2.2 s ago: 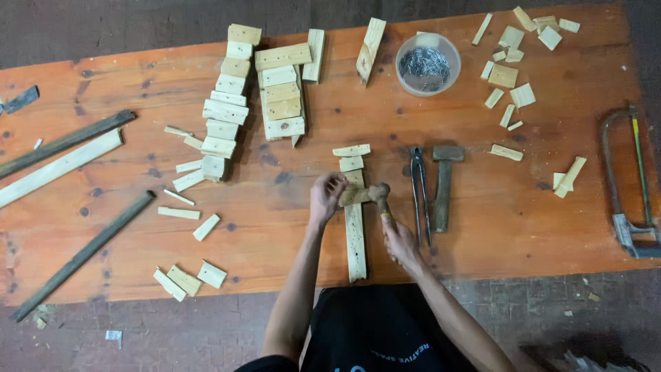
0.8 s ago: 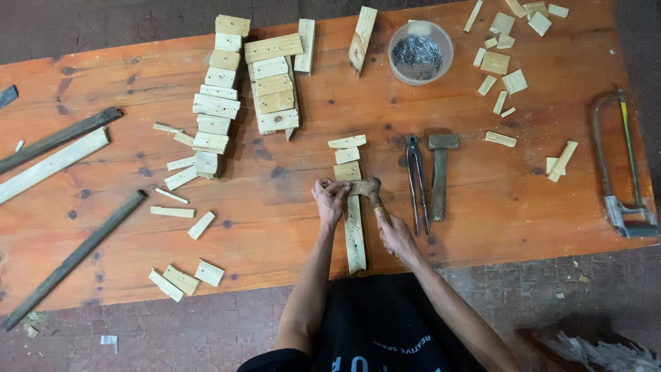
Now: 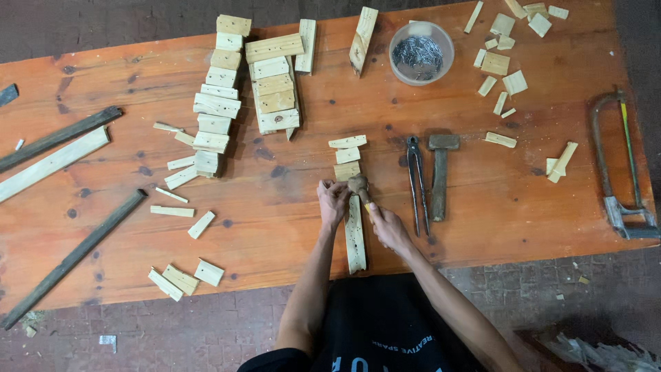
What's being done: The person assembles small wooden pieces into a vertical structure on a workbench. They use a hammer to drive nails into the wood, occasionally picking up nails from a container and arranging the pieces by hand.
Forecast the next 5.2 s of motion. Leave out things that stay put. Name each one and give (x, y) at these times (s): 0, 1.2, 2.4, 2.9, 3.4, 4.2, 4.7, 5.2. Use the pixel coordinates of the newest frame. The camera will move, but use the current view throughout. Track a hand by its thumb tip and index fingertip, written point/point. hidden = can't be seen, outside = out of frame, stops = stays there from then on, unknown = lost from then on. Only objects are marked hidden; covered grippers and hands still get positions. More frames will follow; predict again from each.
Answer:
yellow-handled ball-peen hammer: (369, 206) (367, 206) (374, 206) (371, 202) (379, 208) (368, 206) (383, 207) (377, 207)
left hand: (352, 189)/(350, 187) (352, 190)/(351, 186) (367, 221)/(341, 210) (366, 225)/(342, 209) (365, 223)/(339, 202) stops
right hand: (373, 204)/(373, 224) (370, 203)/(371, 223) (377, 204)/(376, 226) (371, 202)/(372, 222) (384, 206)/(376, 230) (369, 203)/(366, 222) (390, 203)/(380, 227) (385, 202)/(373, 226)

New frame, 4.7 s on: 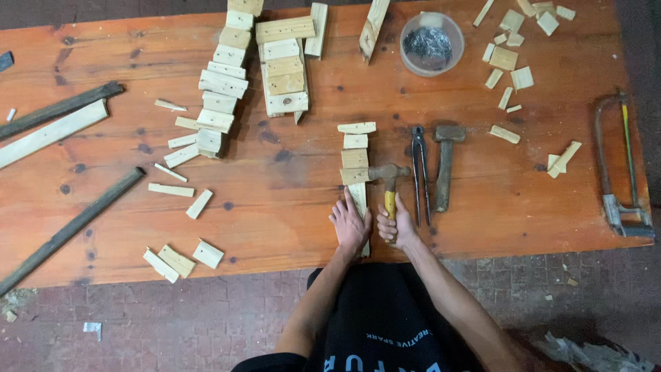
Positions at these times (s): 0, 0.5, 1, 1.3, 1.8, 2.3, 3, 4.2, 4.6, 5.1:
yellow-handled ball-peen hammer: (390, 195) (383, 196) (390, 197) (383, 198) (385, 199) (383, 197) (394, 199) (381, 197) (403, 198) (407, 187)
right hand: (397, 191)/(386, 214) (392, 191)/(379, 214) (399, 193)/(386, 215) (392, 193)/(379, 216) (394, 195)/(382, 217) (391, 194)/(380, 214) (402, 197)/(390, 217) (392, 192)/(378, 217) (409, 200)/(404, 204) (412, 184)/(402, 211)

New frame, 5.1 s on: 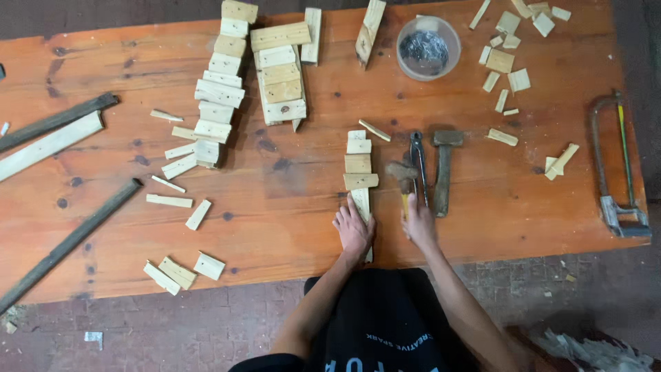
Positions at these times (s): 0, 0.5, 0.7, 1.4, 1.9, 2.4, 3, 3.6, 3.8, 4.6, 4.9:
yellow-handled ball-peen hammer: (406, 196) (413, 208) (417, 206) (417, 201) (416, 201) (416, 200) (399, 168) (374, 148) stops
narrow tapered wooden slat: (375, 130) (375, 130) (375, 130) (363, 124) (359, 132) (361, 133) (364, 133) (358, 134) stops
left hand: (373, 218)/(348, 195) (355, 135)/(348, 129) (359, 128)/(349, 114) (341, 123)/(340, 121) (339, 134)/(336, 134) (341, 134)/(340, 134) stops
right hand: (411, 194)/(402, 220) (412, 208)/(414, 219) (417, 208)/(414, 220) (416, 206)/(416, 225) (418, 205)/(415, 224) (417, 204)/(415, 223) (403, 164)/(397, 192) (379, 147)/(376, 170) (385, 146)/(380, 170) (382, 146)/(379, 169) (379, 148)/(373, 169)

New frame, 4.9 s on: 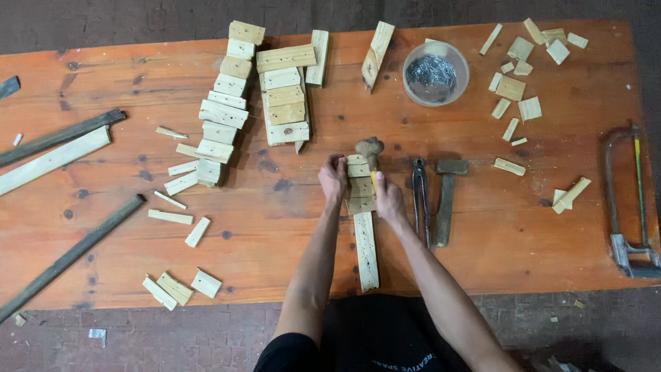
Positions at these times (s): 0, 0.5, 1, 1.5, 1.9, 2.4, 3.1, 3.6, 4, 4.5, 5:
yellow-handled ball-peen hammer: (374, 173) (376, 181) (382, 192) (375, 182) (368, 168) (402, 207) (402, 222) (395, 227) stops
left hand: (344, 159)/(344, 156) (342, 156)/(339, 153) (354, 171)/(349, 174) (353, 170)/(349, 175) (353, 168)/(350, 174) (341, 174)/(341, 179) (388, 250)/(362, 253) (372, 248)/(348, 247) (362, 248)/(343, 253) (344, 240)/(342, 252) (326, 240)/(330, 256)
right hand: (379, 175)/(373, 195) (381, 178)/(378, 202) (387, 192)/(383, 213) (381, 180)/(377, 200) (369, 169)/(370, 186) (395, 210)/(400, 222) (393, 228)/(403, 231) (388, 233)/(397, 236) (383, 230)/(396, 234) (380, 239)/(396, 239) (350, 253)/(359, 254)

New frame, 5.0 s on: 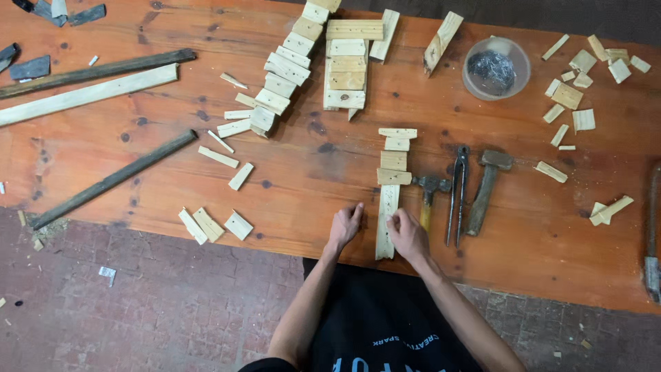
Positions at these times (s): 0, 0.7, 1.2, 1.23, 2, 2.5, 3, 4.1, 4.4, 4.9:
pale rectangular wooden slat: (272, 101) (272, 101) (272, 101) (272, 101) (272, 101) (272, 101) (272, 101) (228, 135) (218, 143) (229, 145)
tan wooden block: (209, 224) (209, 224) (209, 224) (209, 224) (209, 206) (221, 197) stops
left hand: (364, 203)/(364, 221) (223, 186)/(230, 199) (210, 188)/(216, 202) (209, 188)/(215, 201) (184, 187)/(193, 194) (216, 205)/(217, 187) (219, 193)/(218, 182) (223, 149)/(219, 133) (210, 152)/(205, 137) (216, 153)/(213, 131)
right hand: (386, 219)/(394, 223) (251, 205)/(261, 206) (222, 237)/(237, 213) (220, 237)/(234, 214) (219, 224)/(224, 208) (230, 210)/(228, 190) (227, 199)/(232, 181) (227, 143)/(231, 126) (229, 153)/(227, 134) (241, 158)/(243, 138)

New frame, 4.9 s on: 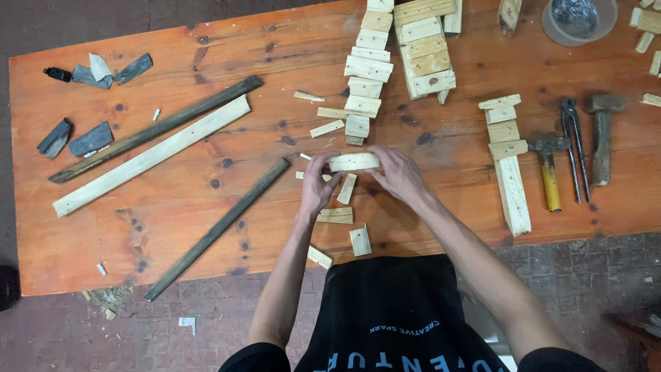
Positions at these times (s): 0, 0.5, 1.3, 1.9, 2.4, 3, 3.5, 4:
pale rectangular wooden slat: (353, 162) (376, 174) (511, 176) (509, 166) (512, 165) (520, 164) stops
left hand: (343, 173)/(337, 152) (371, 183)/(363, 164) (500, 187)/(490, 173) (503, 176)/(490, 162) (503, 168)/(487, 159) (550, 123)/(542, 122) (586, 67)/(576, 71) (585, 29)/(574, 36)
right hand: (368, 172)/(367, 150) (391, 181)/(392, 163) (528, 184)/(527, 164) (528, 173)/(528, 155) (533, 171)/(537, 153) (577, 136)/(577, 132) (604, 70)/(607, 66) (575, 19)/(577, 10)

